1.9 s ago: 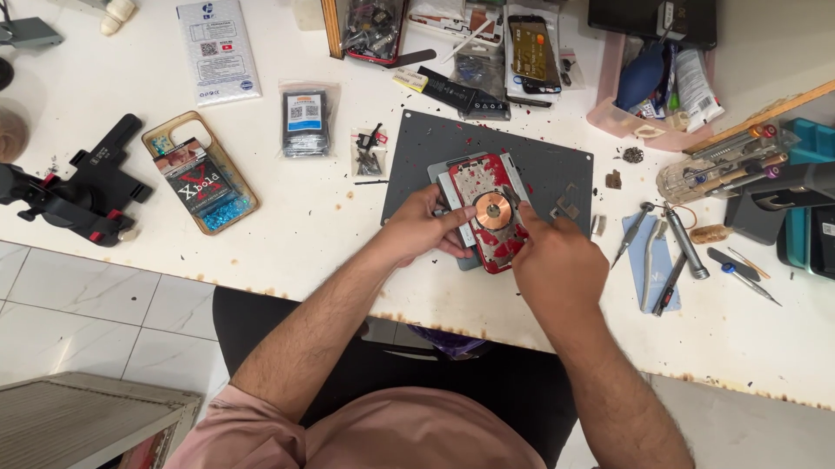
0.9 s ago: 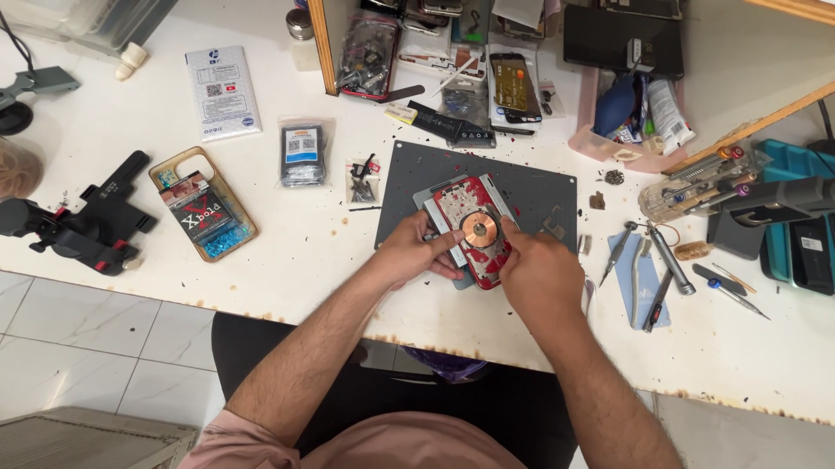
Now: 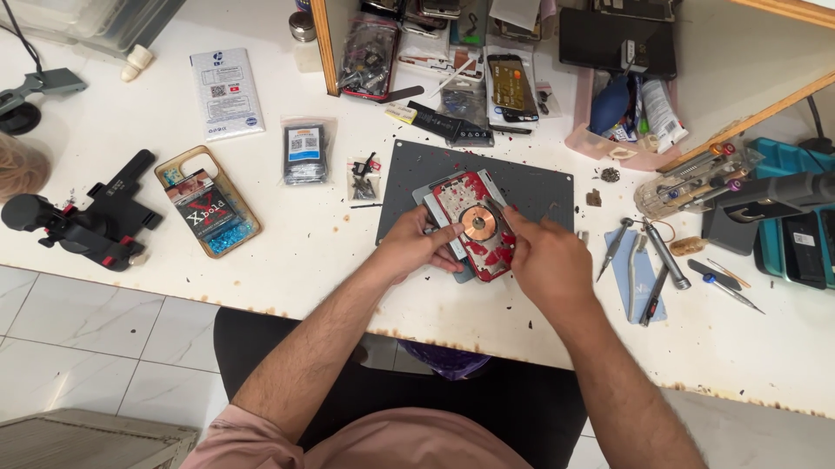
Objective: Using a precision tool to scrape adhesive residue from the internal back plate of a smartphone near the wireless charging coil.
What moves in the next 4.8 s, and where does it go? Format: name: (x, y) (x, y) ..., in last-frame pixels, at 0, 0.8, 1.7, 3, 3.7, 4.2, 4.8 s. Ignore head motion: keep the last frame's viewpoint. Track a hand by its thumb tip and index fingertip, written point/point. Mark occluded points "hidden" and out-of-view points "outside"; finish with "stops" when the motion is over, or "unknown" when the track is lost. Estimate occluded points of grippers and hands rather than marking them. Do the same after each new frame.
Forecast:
right hand: (525, 238)/(508, 215) (518, 248)/(503, 214) (530, 229)/(511, 209) (523, 230)/(507, 210) (530, 218)/(527, 213) (525, 219)/(519, 208) (525, 221)/(517, 210)

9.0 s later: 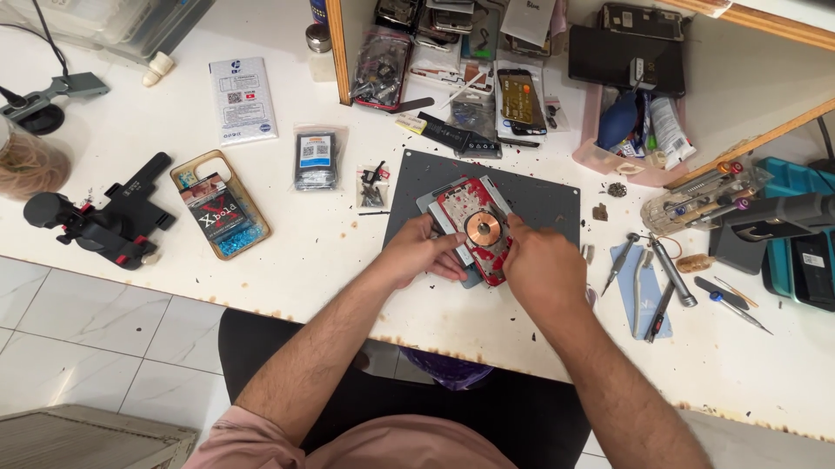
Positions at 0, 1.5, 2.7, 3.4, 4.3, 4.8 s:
right hand: (522, 238)/(512, 220) (524, 240)/(511, 219) (528, 239)/(511, 215) (525, 238)/(512, 216) (528, 234)/(510, 211) (534, 225)/(525, 205)

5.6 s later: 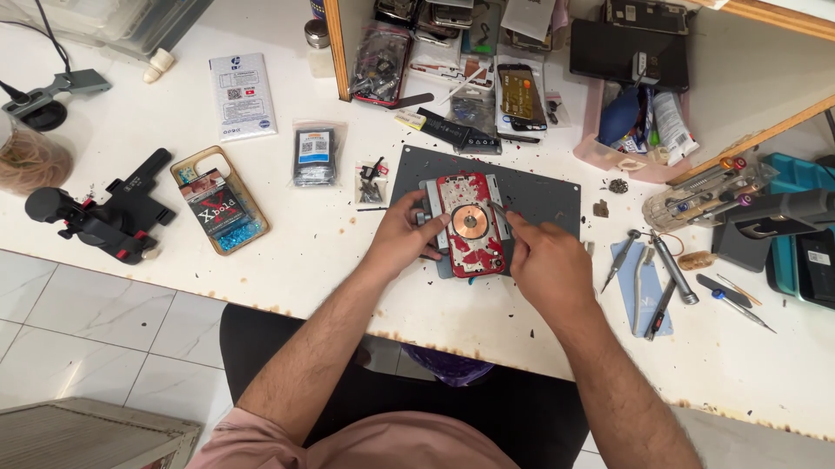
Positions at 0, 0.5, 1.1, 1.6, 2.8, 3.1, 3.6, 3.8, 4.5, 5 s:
left hand: (446, 216)/(429, 195) (448, 216)/(435, 193) (442, 215)/(427, 194) (444, 214)/(427, 193) (445, 218)/(437, 205) (445, 219)/(442, 207) (444, 219)/(436, 204) stops
right hand: (524, 234)/(513, 217) (522, 237)/(507, 215) (521, 235)/(506, 211) (523, 225)/(526, 213) (502, 253)/(499, 219) (514, 236)/(504, 213) (519, 230)/(506, 211) (524, 227)/(516, 212) (525, 224)/(513, 213) (515, 233)/(506, 210)

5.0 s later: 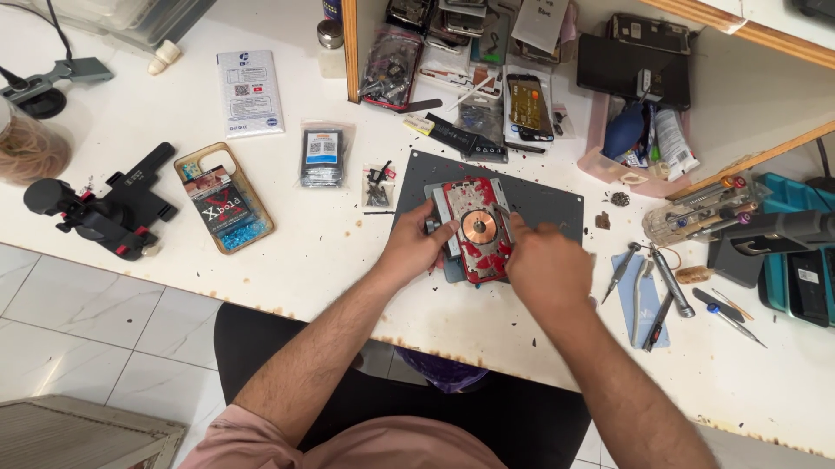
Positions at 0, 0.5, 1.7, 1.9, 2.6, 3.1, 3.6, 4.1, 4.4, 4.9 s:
red smartphone clamped in grey repair holder: (478, 229) (479, 228) (492, 242) stops
thin metal precision scraping knife: (506, 212) (511, 212) (578, 285) (603, 320) (585, 318) (589, 321) stops
left hand: (454, 224)/(443, 206) (453, 222)/(449, 207) (462, 223)/(437, 189) (409, 247)/(401, 247) (367, 279)/(350, 255) (365, 277)/(351, 253) (363, 276)/(351, 254) (363, 277)/(350, 256) (362, 277)/(349, 254) (383, 271)/(378, 260)
right hand: (526, 243)/(516, 219) (525, 231)/(516, 217) (575, 301)/(583, 280) (596, 328)/(606, 312) (574, 322)/(588, 303) (581, 324)/(596, 310) (580, 325)/(594, 309) (581, 326)/(597, 309) stops

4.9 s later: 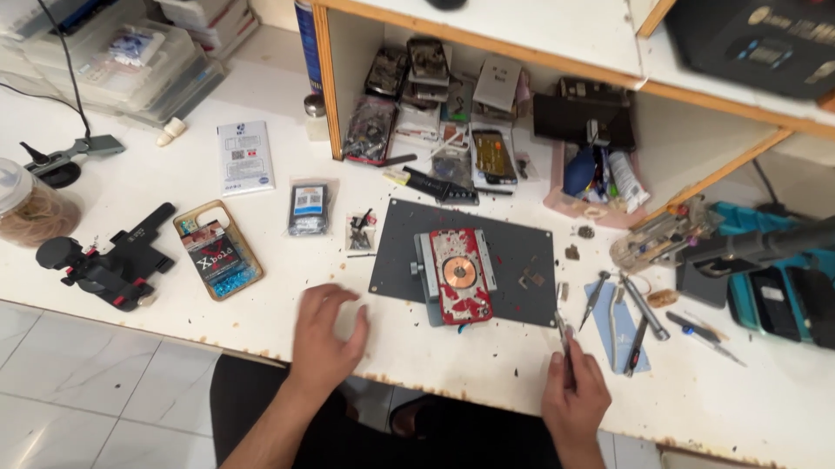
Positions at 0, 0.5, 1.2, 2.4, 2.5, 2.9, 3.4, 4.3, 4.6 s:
thin metal precision scraping knife: (565, 347) (513, 280) (489, 259) (481, 265) (476, 264) (469, 261) stops
left hand: (362, 309)/(357, 299) (431, 264)/(418, 254) (440, 271)/(421, 243) (441, 283)/(430, 278) (443, 286)/(429, 282) (446, 286)/(434, 284) stops
right hand: (560, 356)/(571, 331) (514, 288)/(511, 273) (505, 278)/(497, 267) (494, 280)/(489, 268) (490, 279)/(483, 267) (486, 278)/(476, 264) (491, 281)/(478, 268) (495, 275)/(474, 259) (491, 271)/(474, 258)

